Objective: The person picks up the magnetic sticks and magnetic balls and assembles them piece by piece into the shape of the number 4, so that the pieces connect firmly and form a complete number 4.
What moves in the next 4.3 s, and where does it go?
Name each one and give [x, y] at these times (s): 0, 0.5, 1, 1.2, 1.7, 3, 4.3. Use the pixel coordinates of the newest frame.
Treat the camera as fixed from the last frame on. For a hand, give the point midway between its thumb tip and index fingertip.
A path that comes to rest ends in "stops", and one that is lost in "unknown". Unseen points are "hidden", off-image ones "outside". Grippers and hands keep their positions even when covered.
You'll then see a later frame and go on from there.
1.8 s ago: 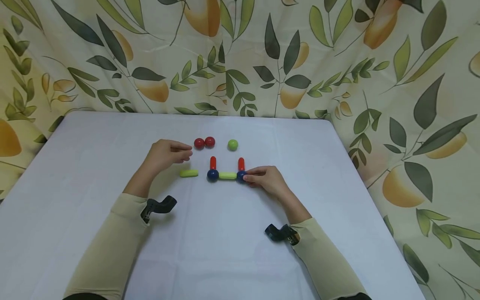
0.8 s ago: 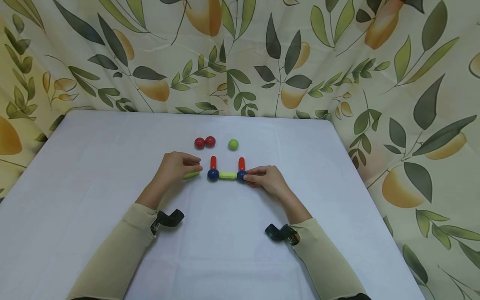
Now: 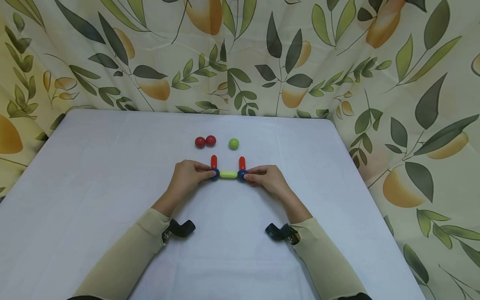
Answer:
magnetic assembly of blue balls with red and green sticks: [229, 174] [228, 175] [227, 178] [227, 179] [225, 182] [223, 183] [218, 181]
left hand: [221, 172] [221, 173] [219, 176] [219, 177] [218, 180] [214, 181] [211, 179]
right hand: [253, 175] [253, 176] [252, 179] [252, 180] [252, 183] [249, 184] [244, 183]

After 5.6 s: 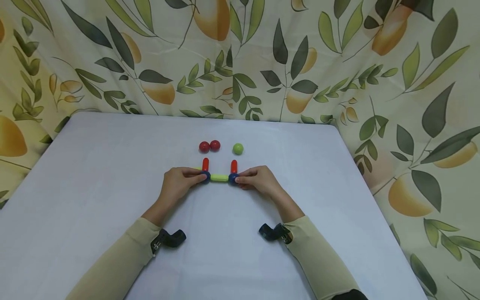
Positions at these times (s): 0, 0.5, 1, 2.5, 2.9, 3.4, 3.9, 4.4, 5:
right hand: [245, 179] [244, 178] [245, 179] [232, 142] [228, 138] [224, 141] [225, 143] [226, 143] [224, 146]

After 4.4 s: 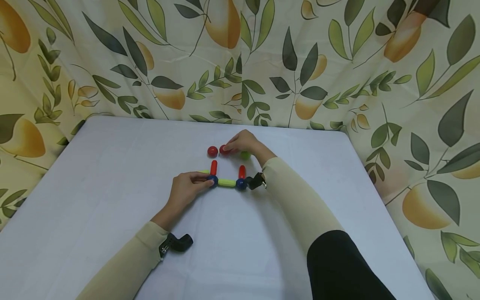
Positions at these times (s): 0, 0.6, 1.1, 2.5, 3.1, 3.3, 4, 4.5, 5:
red magnetic ball: [224, 150] [222, 152] [218, 155] [217, 156] stops
red magnetic ball: [212, 152] [212, 152] [212, 152] [212, 152] [212, 152] [211, 151] [212, 149] [219, 146] [229, 146]
right hand: [234, 148] [232, 151] [228, 153] [229, 153] [225, 145] [223, 145] [222, 147] [228, 144] [239, 144]

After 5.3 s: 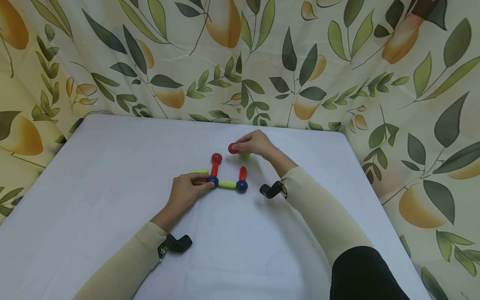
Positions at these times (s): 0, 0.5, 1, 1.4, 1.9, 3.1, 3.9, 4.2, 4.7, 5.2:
red magnetic ball: [233, 148] [241, 153] [244, 158] stops
right hand: [243, 146] [251, 151] [254, 156] [254, 159] [255, 160] [253, 177] stops

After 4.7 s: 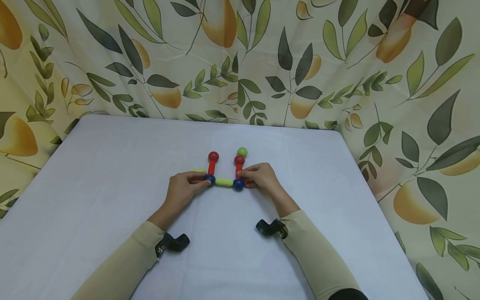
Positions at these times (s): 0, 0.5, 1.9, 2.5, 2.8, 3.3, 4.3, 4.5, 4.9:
magnetic assembly of blue balls with red and green sticks: [224, 182] [224, 183] [226, 191] stops
left hand: [217, 178] [216, 179] [219, 189] [219, 189] [219, 189] [217, 187] [206, 172] stops
right hand: [248, 174] [248, 174] [251, 181] stops

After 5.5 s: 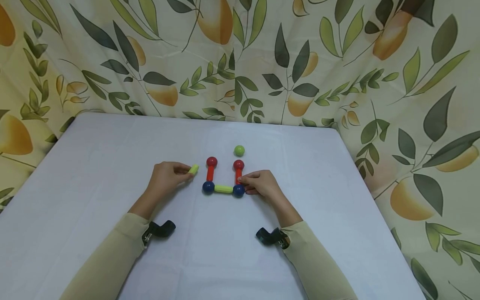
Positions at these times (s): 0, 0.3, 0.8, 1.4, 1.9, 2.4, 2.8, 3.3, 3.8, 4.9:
light green magnetic stick: [193, 171] [192, 174] [197, 188] [211, 202] [225, 209] [232, 207] stops
left hand: [201, 173] [200, 175] [204, 188] [219, 202] [233, 209] [240, 208] [243, 206] [244, 207] [244, 208] [237, 184]

